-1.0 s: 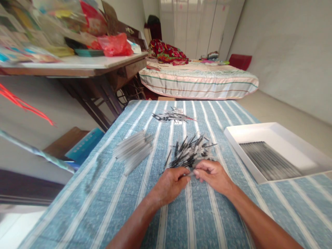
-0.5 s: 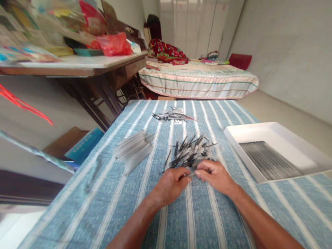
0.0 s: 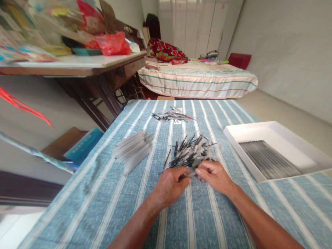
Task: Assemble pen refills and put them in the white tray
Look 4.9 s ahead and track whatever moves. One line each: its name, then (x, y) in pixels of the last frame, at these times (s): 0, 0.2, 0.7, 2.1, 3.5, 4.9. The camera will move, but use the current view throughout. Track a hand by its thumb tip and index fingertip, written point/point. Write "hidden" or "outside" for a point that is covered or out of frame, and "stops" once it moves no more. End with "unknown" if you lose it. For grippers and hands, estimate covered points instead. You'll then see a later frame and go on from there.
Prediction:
translucent pen barrel: (189, 174) (191, 172) (188, 172) (169, 160) (175, 162) (274, 140)
left hand: (190, 179)/(193, 182) (189, 176)/(194, 181) (189, 177)/(188, 179) (175, 157)/(173, 159) (174, 157)/(172, 159) (163, 149)/(160, 149)
right hand: (195, 170)/(201, 179) (196, 167)/(202, 180) (202, 160)/(205, 174) (200, 167)/(200, 167) (190, 173)/(192, 172) (285, 149)/(283, 151)

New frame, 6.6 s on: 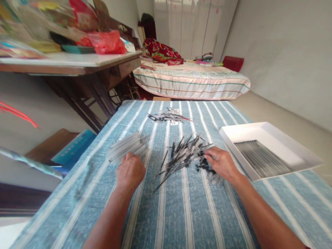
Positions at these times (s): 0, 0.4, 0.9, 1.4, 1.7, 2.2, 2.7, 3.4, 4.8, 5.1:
translucent pen barrel: hidden hidden hidden hidden (148, 156) (161, 167) (148, 152) (149, 154) (185, 166) (187, 167)
left hand: (142, 162)/(141, 166) (150, 162)/(148, 161) (143, 164)/(143, 166) (137, 169)/(138, 171) (149, 162)/(149, 164) (166, 160)/(165, 161) (154, 152)/(151, 155) (153, 152)/(152, 154) (173, 163)/(174, 161) (178, 165)/(178, 163)
right hand: (206, 155)/(203, 156) (198, 159)/(195, 159) (193, 167)/(192, 168) (195, 171)/(193, 170) (196, 170)/(194, 172) (196, 170)/(194, 173) (193, 168)/(191, 173) (194, 167)/(193, 172) (197, 169)/(192, 164) (199, 166)/(198, 165)

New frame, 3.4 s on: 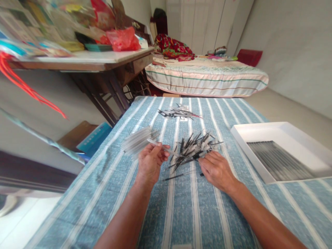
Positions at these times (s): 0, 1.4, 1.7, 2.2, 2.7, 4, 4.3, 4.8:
translucent pen barrel: (160, 146) (194, 160) (197, 161) (201, 168) (190, 160) (197, 170) stops
left hand: (164, 144)/(162, 146) (182, 156)/(183, 155) (187, 159)/(187, 157) (198, 177)/(202, 179) (192, 166)/(191, 164) (194, 177)/(197, 180) (194, 177)/(195, 181) (193, 178)/(193, 181)
right hand: (202, 162)/(201, 167) (207, 164)/(202, 158) (209, 161)/(207, 160) (209, 167)/(204, 163) (202, 175)/(204, 181) (206, 173)/(205, 170) (204, 173)/(203, 168) (203, 166)/(209, 179)

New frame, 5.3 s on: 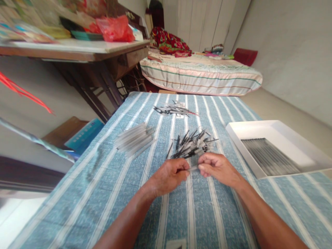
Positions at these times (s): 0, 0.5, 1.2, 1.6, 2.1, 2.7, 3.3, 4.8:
translucent pen barrel: (192, 169) (192, 169) (192, 169) (193, 166) (178, 154) (170, 153) (170, 151) (180, 157)
left hand: (188, 175)/(188, 177) (188, 175)/(188, 177) (188, 173)/(189, 176) (189, 169)/(192, 172) (183, 156)/(179, 159) (177, 148)/(174, 147) (179, 150)/(175, 151) (183, 153)/(179, 154)
right hand: (197, 165)/(201, 172) (198, 164)/(202, 174) (197, 164)/(205, 174) (203, 154)/(207, 165) (215, 167)/(214, 167) (219, 172)/(214, 173) (211, 165)/(213, 167) (196, 169)/(194, 170)

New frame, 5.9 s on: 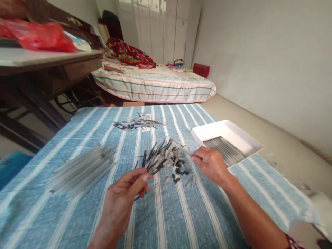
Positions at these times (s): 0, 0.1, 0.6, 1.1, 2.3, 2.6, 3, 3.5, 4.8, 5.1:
translucent pen barrel: (188, 154) (208, 137) (234, 145) (234, 147) hidden hidden hidden hidden hidden hidden
translucent pen barrel: hidden hidden hidden hidden hidden hidden (126, 180) (138, 180) (146, 175) (149, 178)
left hand: (149, 177)/(148, 172) (147, 175)/(147, 173) (151, 176)/(150, 176) (136, 173)/(136, 174) (102, 185)/(103, 184) (103, 188)/(106, 189) (126, 185)/(132, 179) (134, 186)/(141, 183) (145, 184)/(149, 170) (147, 187)/(154, 171)
right hand: (194, 157)/(194, 162) (215, 146)/(215, 149) (237, 148)/(238, 150) (238, 148)/(241, 151) (158, 195)/(157, 199) (156, 194)/(158, 198) (177, 164)/(173, 166) (179, 162)/(174, 165) (172, 180)/(170, 182) (175, 177)/(177, 182)

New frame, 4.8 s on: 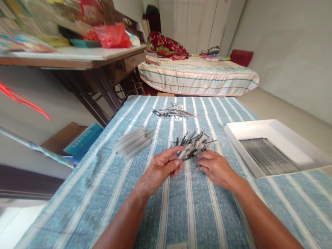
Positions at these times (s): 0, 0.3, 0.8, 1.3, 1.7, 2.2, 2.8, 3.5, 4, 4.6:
translucent pen barrel: (182, 155) (184, 158) (188, 163) (190, 166) (189, 168) (189, 171) (190, 172) stops
left hand: (181, 162)/(184, 151) (183, 165)/(188, 153) (187, 170)/(192, 160) (189, 173)/(195, 163) (188, 173)/(195, 163) (188, 175)/(194, 176) (187, 177)/(193, 178) stops
right hand: (201, 166)/(199, 168) (204, 165)/(205, 170) (201, 161)/(202, 162) (198, 164)/(199, 162) (197, 166)/(198, 166) (196, 170)/(195, 169) (194, 166)/(199, 178) (194, 168)/(197, 176) (194, 167)/(199, 177) (194, 164)/(200, 176)

